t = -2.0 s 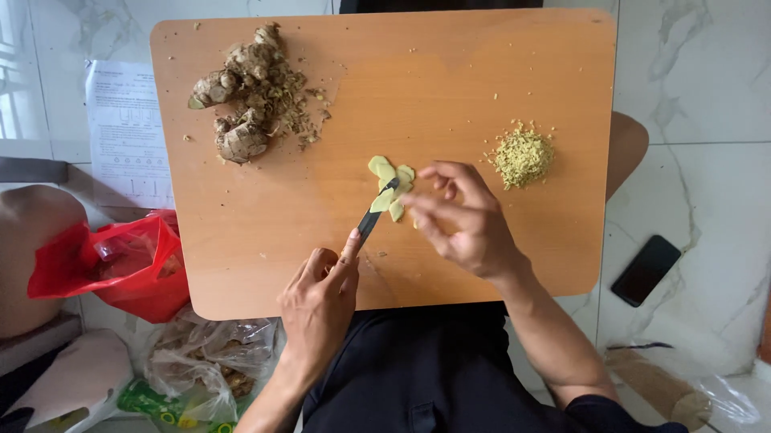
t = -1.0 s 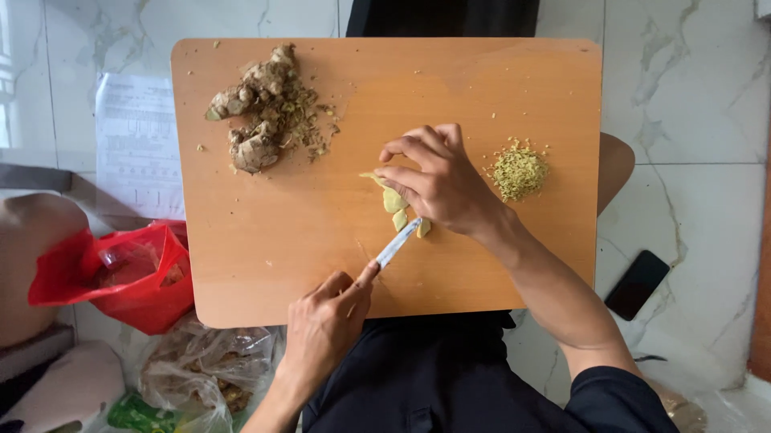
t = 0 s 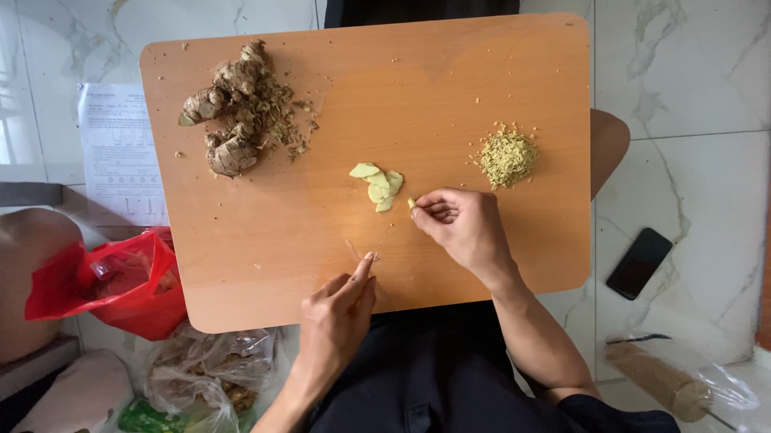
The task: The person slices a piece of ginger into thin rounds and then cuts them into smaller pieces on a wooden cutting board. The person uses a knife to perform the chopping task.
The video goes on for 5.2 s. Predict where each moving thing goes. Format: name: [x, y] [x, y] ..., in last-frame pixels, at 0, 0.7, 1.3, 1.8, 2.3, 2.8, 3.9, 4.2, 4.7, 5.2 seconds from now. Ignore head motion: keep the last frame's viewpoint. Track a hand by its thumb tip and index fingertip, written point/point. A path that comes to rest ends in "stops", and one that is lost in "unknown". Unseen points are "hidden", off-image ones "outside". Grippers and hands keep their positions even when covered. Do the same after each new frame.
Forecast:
small knife with orange handle: [367, 260] [384, 256] [386, 259] [387, 260] [390, 250] [396, 235] [389, 259] [393, 250] [396, 243] [396, 244]
left hand: [370, 282]/[371, 258] [387, 280]/[389, 250] [388, 282]/[389, 255] [389, 285]/[390, 256] [393, 274]/[394, 244] [399, 255]/[402, 229] [392, 284]/[391, 254] [398, 277]/[394, 246] [399, 263]/[404, 237] [400, 262]/[399, 238]

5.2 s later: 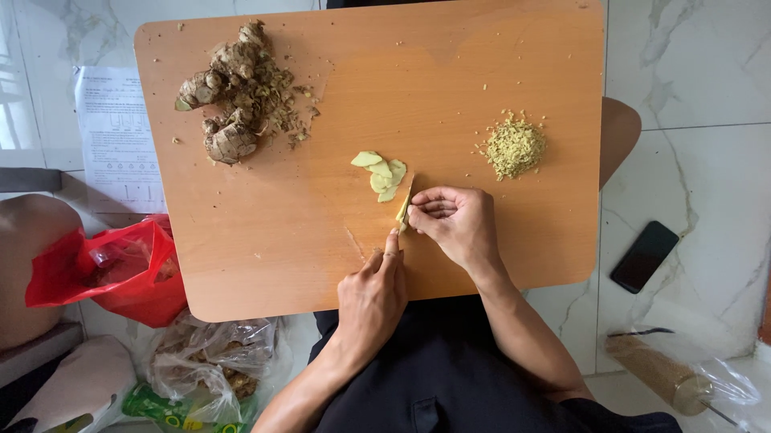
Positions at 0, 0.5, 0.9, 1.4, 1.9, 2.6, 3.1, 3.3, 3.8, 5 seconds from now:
small knife with orange handle: [395, 237] [383, 261] [387, 258] [389, 253] [389, 252] [396, 245] [399, 240] [400, 238] stops
left hand: [399, 256]/[398, 231] [378, 288]/[379, 262] [386, 281]/[388, 253] [390, 277]/[389, 247] [390, 277]/[388, 246] [396, 272]/[394, 238] [403, 265]/[399, 233] [401, 262]/[397, 232] [403, 259]/[405, 230] [404, 257]/[404, 228]

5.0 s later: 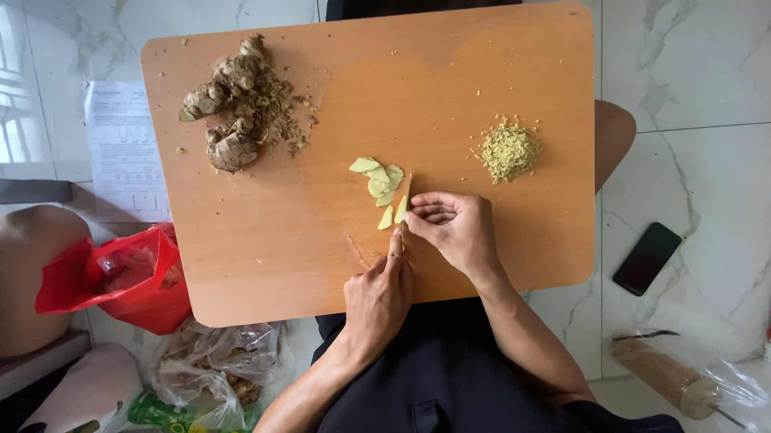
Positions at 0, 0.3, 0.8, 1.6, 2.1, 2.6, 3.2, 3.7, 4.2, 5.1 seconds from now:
small knife with orange handle: [399, 236] [398, 233] [400, 234] [359, 271] [328, 259] [310, 189] [300, 191] [309, 202] [300, 235] [368, 268]
peeled ginger piece: [406, 208] [404, 208] [407, 206] [399, 174] hidden hidden hidden hidden hidden hidden
pile of thin ginger slices: [378, 179] [378, 179] [378, 179] [378, 179] [371, 190] [360, 148] [344, 127] [357, 143] stops
round ginger slice: hidden hidden hidden hidden hidden [390, 171] [388, 163] [376, 165] [382, 183] [401, 214]
left hand: [402, 260]/[402, 231] [402, 258]/[399, 227] [405, 258]/[404, 228] [346, 289]/[364, 265] [330, 268]/[343, 243] [306, 199]/[317, 179] [290, 197]/[307, 187] [303, 211]/[318, 193] [302, 244]/[300, 227] [360, 297]/[364, 255]
right hand: [407, 221]/[414, 204] [413, 214]/[416, 204] [412, 219]/[417, 201] [408, 183]/[403, 170] [376, 177]/[357, 172] [373, 144]/[368, 133] [333, 122]/[337, 116] [350, 107]/[358, 116] [385, 182]/[386, 184] [409, 233]/[406, 220]

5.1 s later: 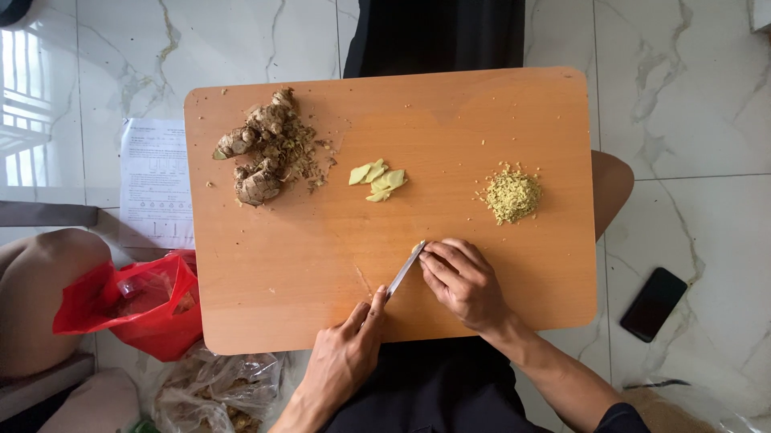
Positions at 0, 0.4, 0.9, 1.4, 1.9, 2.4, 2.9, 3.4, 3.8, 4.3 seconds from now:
small knife with orange handle: [384, 298] [394, 286] [394, 294] [398, 295] [400, 296] [403, 291] [407, 285] [410, 282] [403, 294] [404, 291]
left hand: [375, 327]/[381, 286] [379, 315]/[389, 272] [382, 323]/[390, 282] [384, 326]/[395, 284] [386, 331]/[397, 287] [391, 323]/[398, 282] [394, 312]/[401, 272] [402, 305]/[405, 269] [392, 323]/[400, 284] [396, 315]/[403, 281]
right hand: [424, 265]/[422, 253] [425, 267]/[423, 255] [428, 269]/[423, 256] [433, 280]/[423, 260] stops

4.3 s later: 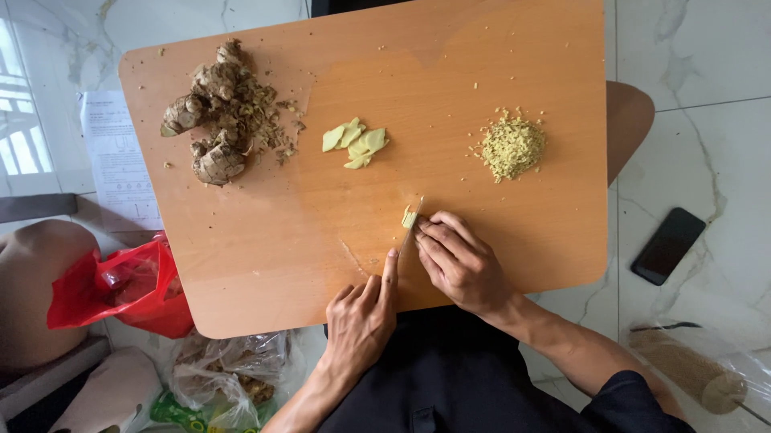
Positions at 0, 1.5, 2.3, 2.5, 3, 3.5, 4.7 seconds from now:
small knife with orange handle: [394, 259] [405, 248] [407, 247] [407, 248] [401, 253] [402, 250] [374, 277]
left hand: [388, 284]/[391, 248] [393, 271]/[397, 234] [391, 279]/[399, 236] [393, 280]/[399, 237] [394, 278]/[399, 243] [389, 282]/[399, 238] [372, 290]/[372, 266]
right hand: [421, 242]/[414, 226] [422, 246]/[419, 234] [425, 248]/[421, 236] [425, 246]/[422, 236] [432, 253]/[422, 229] [433, 251]/[424, 231] [431, 211]/[416, 182]

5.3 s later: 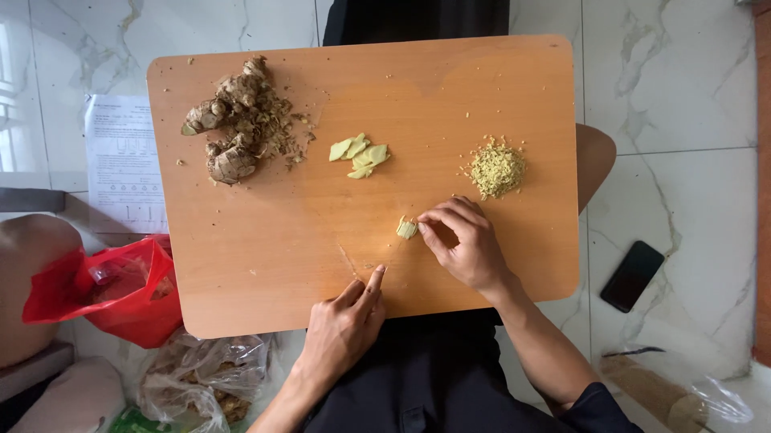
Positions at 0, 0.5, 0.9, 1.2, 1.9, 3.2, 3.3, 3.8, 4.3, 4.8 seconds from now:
small knife with orange handle: [378, 275] [385, 276] [351, 259] [362, 264] [382, 277] [391, 277] stops
round ginger slice: [407, 229] [409, 226] [370, 207] stops
left hand: [374, 299]/[380, 265] [381, 298]/[386, 268] [355, 269]/[352, 252] [360, 285]/[363, 256] [376, 305]/[381, 273] [384, 302]/[389, 270] stops
right hand: [422, 225]/[426, 222] [424, 226]/[427, 220] [421, 231]/[422, 225] [414, 238]/[424, 236] [415, 247]/[417, 240] [417, 244]/[419, 241] [420, 246]/[420, 238] [421, 247]/[423, 242] stops

